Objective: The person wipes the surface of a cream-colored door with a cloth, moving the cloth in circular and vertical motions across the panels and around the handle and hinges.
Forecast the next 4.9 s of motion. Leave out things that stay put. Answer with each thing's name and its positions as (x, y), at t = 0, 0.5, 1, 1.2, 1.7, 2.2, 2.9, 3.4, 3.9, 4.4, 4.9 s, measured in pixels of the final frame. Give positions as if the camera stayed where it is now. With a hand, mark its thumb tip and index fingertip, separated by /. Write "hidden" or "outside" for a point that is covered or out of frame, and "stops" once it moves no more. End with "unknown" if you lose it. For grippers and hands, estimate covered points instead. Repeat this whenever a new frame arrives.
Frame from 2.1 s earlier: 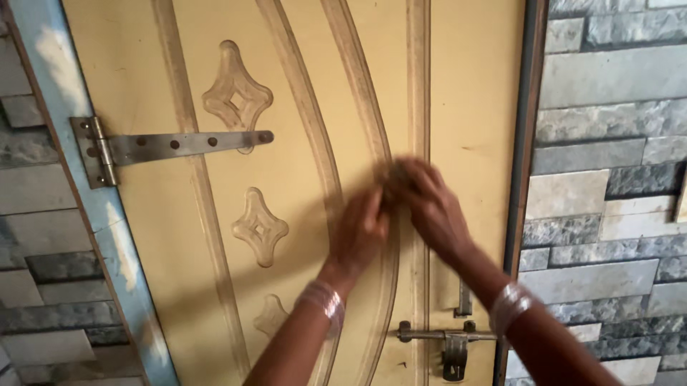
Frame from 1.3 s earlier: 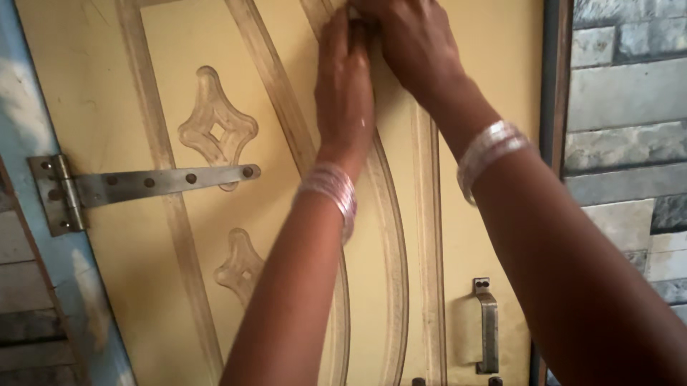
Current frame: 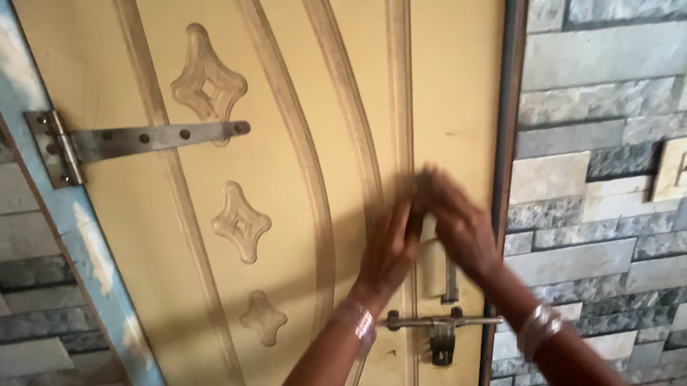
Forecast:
small grey-green cloth: (423, 191) (465, 95) (473, 190) (468, 221) (463, 279) (470, 290) (412, 220) (411, 282) (392, 293) (367, 251) (352, 358)
left hand: (418, 224)/(418, 204) (447, 134)/(452, 113) (435, 207)/(451, 195) (439, 229)/(453, 222) (457, 242)/(454, 244) (454, 250)/(495, 265) (421, 254)/(422, 252) (402, 314)/(409, 303) (373, 302)/(381, 297) (351, 268)/(350, 249) (345, 374)/(339, 354)
right hand: (444, 200)/(419, 186) (475, 96)/(457, 85) (486, 205)/(467, 182) (479, 241)/(468, 215) (465, 294)/(466, 281) (465, 303)/(471, 308) (418, 236)/(410, 227) (421, 306)/(402, 280) (395, 295)/(390, 275) (363, 257)/(363, 243) (351, 371)/(345, 357)

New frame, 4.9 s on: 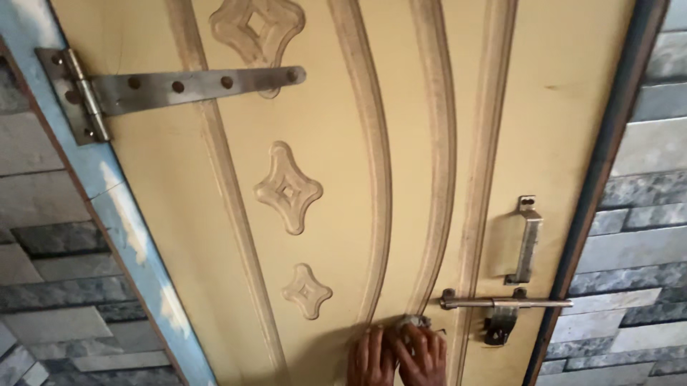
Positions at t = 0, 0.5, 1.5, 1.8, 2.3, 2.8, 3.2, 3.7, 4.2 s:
small grey-green cloth: (401, 330) (340, 236) (336, 344) (285, 236) (301, 304) (311, 351) (253, 286) (209, 238) (235, 339)
left hand: (394, 346)/(387, 326) (320, 267)/(317, 242) (325, 358)/(325, 344) (272, 255)/(272, 242) (286, 313)/(291, 299) (304, 365)/(299, 349) (249, 298)/(241, 283) (215, 255)/(212, 242) (238, 355)/(238, 341)
right hand: (400, 343)/(394, 329) (355, 244)/(348, 226) (355, 352)/(338, 328) (317, 251)/(292, 229) (320, 309)/(296, 294) (331, 369)/(314, 349) (265, 305)/(249, 284) (222, 247)/(201, 228) (254, 348)/(234, 334)

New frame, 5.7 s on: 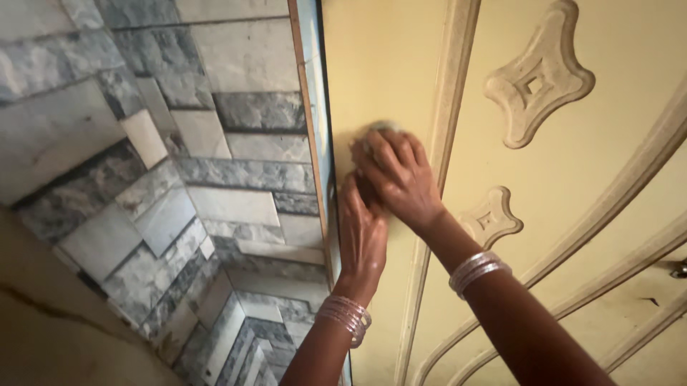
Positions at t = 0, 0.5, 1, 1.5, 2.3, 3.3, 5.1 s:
small grey-green cloth: (369, 155) (392, 278) (398, 176) (386, 234) (381, 324) (418, 264) (497, 284)
left hand: (372, 207)/(363, 177) (405, 297)/(403, 285) (372, 201)/(379, 172) (358, 252)/(369, 233) (359, 329)/(368, 320) (422, 279)/(411, 267) (479, 277)/(489, 276)
right hand: (363, 172)/(354, 147) (402, 294)/(386, 276) (417, 184)/(400, 168) (396, 238)/(389, 228) (386, 330)/(380, 327) (432, 259)/(421, 255) (526, 286)/(507, 280)

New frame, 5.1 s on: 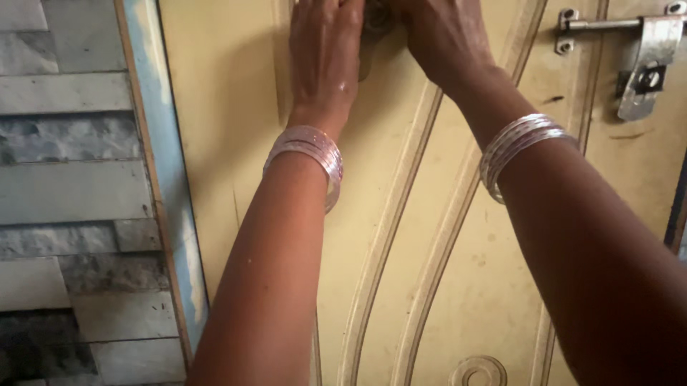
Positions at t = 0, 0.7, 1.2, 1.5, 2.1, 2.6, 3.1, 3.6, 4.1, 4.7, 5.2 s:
small grey-green cloth: (375, 24) (369, 220) (362, 354) (388, 305) (477, 61) (443, 162) (448, 206) (467, 76) (444, 37) (405, 204) (385, 300)
left hand: (348, 7)/outside (334, 245)/(348, 206) (345, 372)/(357, 354) (356, 321)/(367, 300) (451, 83)/(461, 61) (409, 191)/(429, 164) (414, 273)/(428, 228) (442, 110)/(440, 114) (415, 78)/(433, 37) (389, 231)/(394, 198) (364, 327)/(374, 305)
right hand: (406, 9)/(383, 10) (401, 223)/(371, 213) (388, 372)/(366, 354) (421, 324)/(399, 307) (484, 66)/(478, 43) (461, 176)/(454, 151) (452, 236)/(435, 210) (479, 92)/(468, 76) (472, 76)/(448, 32) (426, 235)/(406, 205) (407, 328)/(385, 310)

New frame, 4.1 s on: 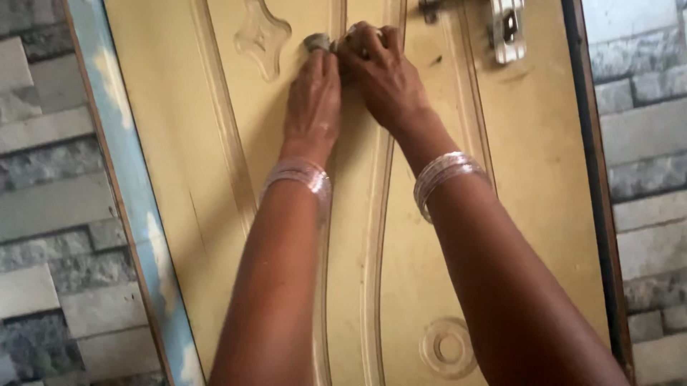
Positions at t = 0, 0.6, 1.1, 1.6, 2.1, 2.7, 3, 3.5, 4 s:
small grey-green cloth: (337, 54) (323, 191) (329, 284) (368, 136) (381, 151) (428, 262) (439, 182) (445, 73) (471, 150)
left hand: (325, 90)/(328, 55) (319, 219)/(313, 188) (312, 311)/(316, 288) (353, 159)/(357, 129) (370, 180)/(373, 161) (421, 306)/(410, 265) (423, 232)/(427, 192) (436, 131)/(434, 66) (458, 200)/(462, 148)
right hand: (372, 79)/(337, 49) (349, 216)/(321, 191) (356, 310)/(330, 293) (400, 155)/(373, 141) (410, 170)/(380, 152) (442, 289)/(430, 267) (456, 216)/(441, 198) (463, 103)/(446, 74) (495, 185)/(478, 154)

